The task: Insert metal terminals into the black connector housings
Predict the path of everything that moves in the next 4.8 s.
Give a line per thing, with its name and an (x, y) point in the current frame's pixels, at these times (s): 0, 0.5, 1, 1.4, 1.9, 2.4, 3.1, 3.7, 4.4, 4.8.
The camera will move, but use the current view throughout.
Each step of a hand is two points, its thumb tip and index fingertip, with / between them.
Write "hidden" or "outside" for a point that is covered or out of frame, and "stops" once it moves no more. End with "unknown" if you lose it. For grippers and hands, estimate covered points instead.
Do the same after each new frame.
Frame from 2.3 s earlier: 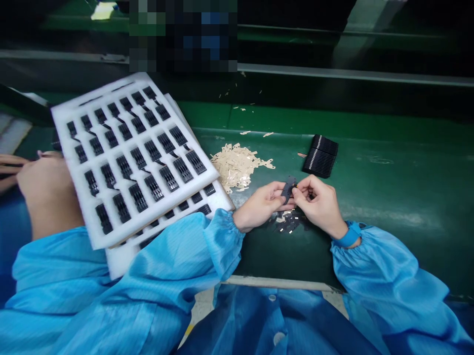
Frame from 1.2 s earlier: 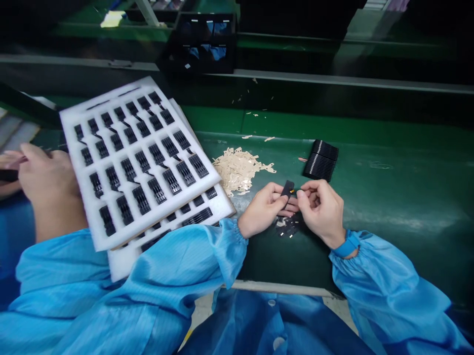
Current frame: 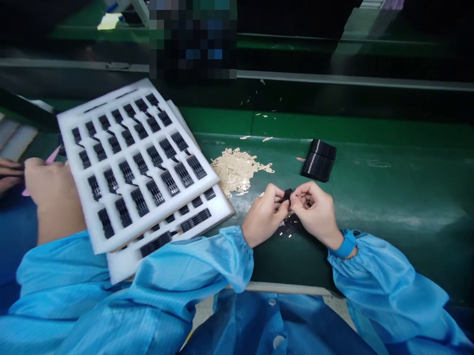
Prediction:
black plastic housing: (287, 197) (286, 198) (288, 195) (289, 194) (290, 196) (290, 195) (291, 197) (294, 206) (291, 197) (293, 197)
right hand: (292, 198)/(295, 199) (294, 196)/(300, 183) (293, 195)/(297, 197) (291, 194)/(296, 196) (297, 197)/(297, 194) (300, 191)/(303, 191) (297, 187)/(301, 193) (300, 195)/(292, 203) (296, 190)/(296, 194) (294, 197)/(292, 193)

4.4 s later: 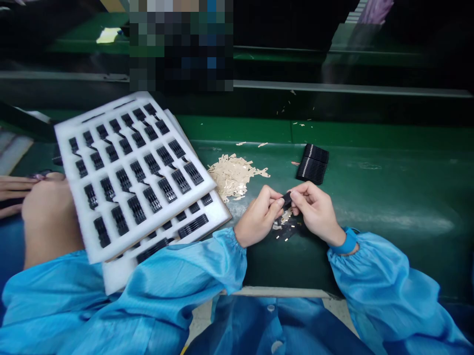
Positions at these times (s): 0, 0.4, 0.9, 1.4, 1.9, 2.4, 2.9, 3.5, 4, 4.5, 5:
black plastic housing: (287, 200) (287, 201) (285, 201) (288, 202) (285, 199) (287, 200) (284, 202) (312, 137) stops
black plastic housing: hidden hidden hidden hidden hidden hidden hidden hidden (311, 180) (271, 189) (264, 186)
right hand: (291, 193)/(291, 197) (288, 200)/(287, 197) (294, 197)/(292, 199) (295, 190)/(294, 200) (294, 198)/(290, 197) (294, 196)/(291, 198) (293, 195)/(294, 194) (315, 177)/(317, 179) (313, 183)/(314, 182) (284, 203)/(284, 201) (283, 208)/(288, 209)

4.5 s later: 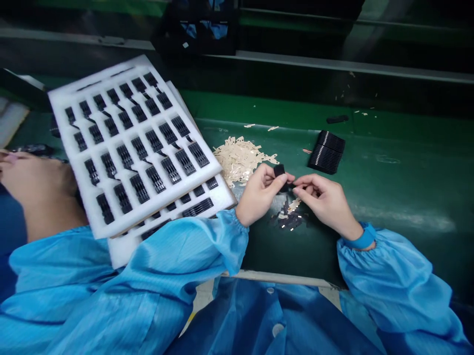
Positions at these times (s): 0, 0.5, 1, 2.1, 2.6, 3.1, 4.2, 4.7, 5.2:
black plastic housing: (281, 176) (273, 173) (281, 173) (274, 183) (269, 176) (276, 179) (271, 154) (277, 164) (266, 150)
small black and gold flex terminal: hidden (290, 201) (301, 176) (291, 188) (295, 182) (295, 185) (274, 161) (282, 179) (275, 156)
left hand: (290, 175)/(281, 179) (282, 170)/(277, 170) (279, 171)/(270, 172) (289, 185)/(286, 185) (279, 176)/(279, 182) (287, 180)/(290, 180) (267, 170)/(273, 163) (280, 179)/(280, 176) (275, 161)/(279, 162)
right hand: (293, 192)/(292, 189) (291, 197)/(295, 198) (307, 183)/(316, 183) (294, 192)/(294, 195) (300, 186)/(300, 191) (300, 187)/(300, 192) (294, 176)/(288, 173) (298, 173)/(289, 171) (308, 170)/(300, 169)

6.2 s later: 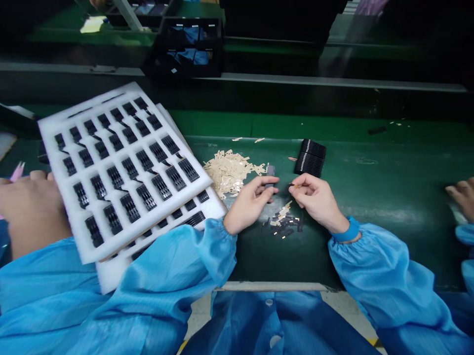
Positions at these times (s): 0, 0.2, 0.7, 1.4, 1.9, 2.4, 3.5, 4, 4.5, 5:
black plastic housing: (270, 176) (277, 186) (281, 191) (283, 194) (282, 193) (282, 191) (282, 193) (282, 193) (283, 190) (284, 189)
left hand: (278, 192)/(279, 181) (281, 195)/(281, 183) (281, 202)/(284, 179) (282, 204)/(288, 180) (280, 205)/(288, 180) (278, 202)/(287, 180) (283, 203)/(282, 197) (287, 204)/(281, 199) (276, 202)/(282, 192) (284, 198)/(282, 194)

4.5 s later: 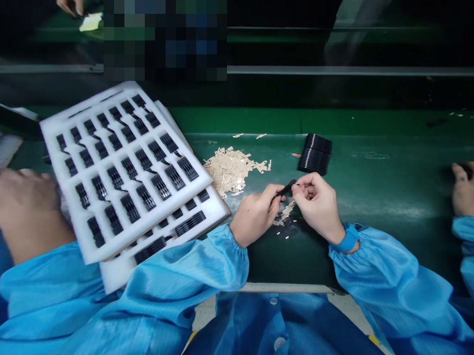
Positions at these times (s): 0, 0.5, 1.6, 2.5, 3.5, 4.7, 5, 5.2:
black plastic housing: (287, 188) (288, 188) (289, 190) (287, 189) (292, 194) (302, 116) stops
left hand: (279, 201)/(285, 190) (287, 197)/(286, 193) (284, 188)/(286, 197) (284, 188)/(284, 198) (284, 191)/(286, 201) (270, 181)/(277, 190) stops
right hand: (293, 188)/(298, 185) (294, 183)/(299, 186) (299, 185)/(302, 186) (297, 178)/(300, 183) (301, 181)/(286, 189) (307, 171)/(308, 174) (317, 172)/(316, 173) (315, 175)/(316, 174)

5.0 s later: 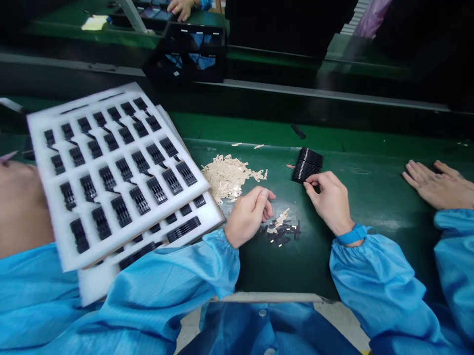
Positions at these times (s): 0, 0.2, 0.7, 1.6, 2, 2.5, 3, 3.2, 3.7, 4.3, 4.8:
black plastic housing: (304, 181) (303, 183) (266, 195) (263, 193) (270, 200) (273, 203) (243, 184) (258, 192) (265, 198) (243, 184) (259, 192)
small black and gold flex terminal: hidden hidden (282, 214) (282, 202) (279, 196) (280, 198) (289, 189) (284, 197) (279, 201) (256, 181) (282, 205)
left hand: (268, 191)/(273, 200) (267, 191)/(274, 200) (271, 191)/(266, 189) (269, 195)/(269, 194) (274, 204)/(277, 200) (276, 205)/(276, 203) (254, 181)/(255, 185) (269, 194)/(271, 189) (274, 201)/(268, 206) (256, 182)/(254, 188) (280, 199)/(270, 196)
right hand: (309, 184)/(307, 184) (307, 186)/(308, 186) (281, 212)/(283, 211) (285, 204)/(284, 203) (282, 201)/(281, 200) (280, 200)/(280, 204) (288, 192)/(291, 195) (285, 199)/(287, 204) (282, 202)/(285, 206) (286, 194)/(285, 192) (280, 198)/(274, 198)

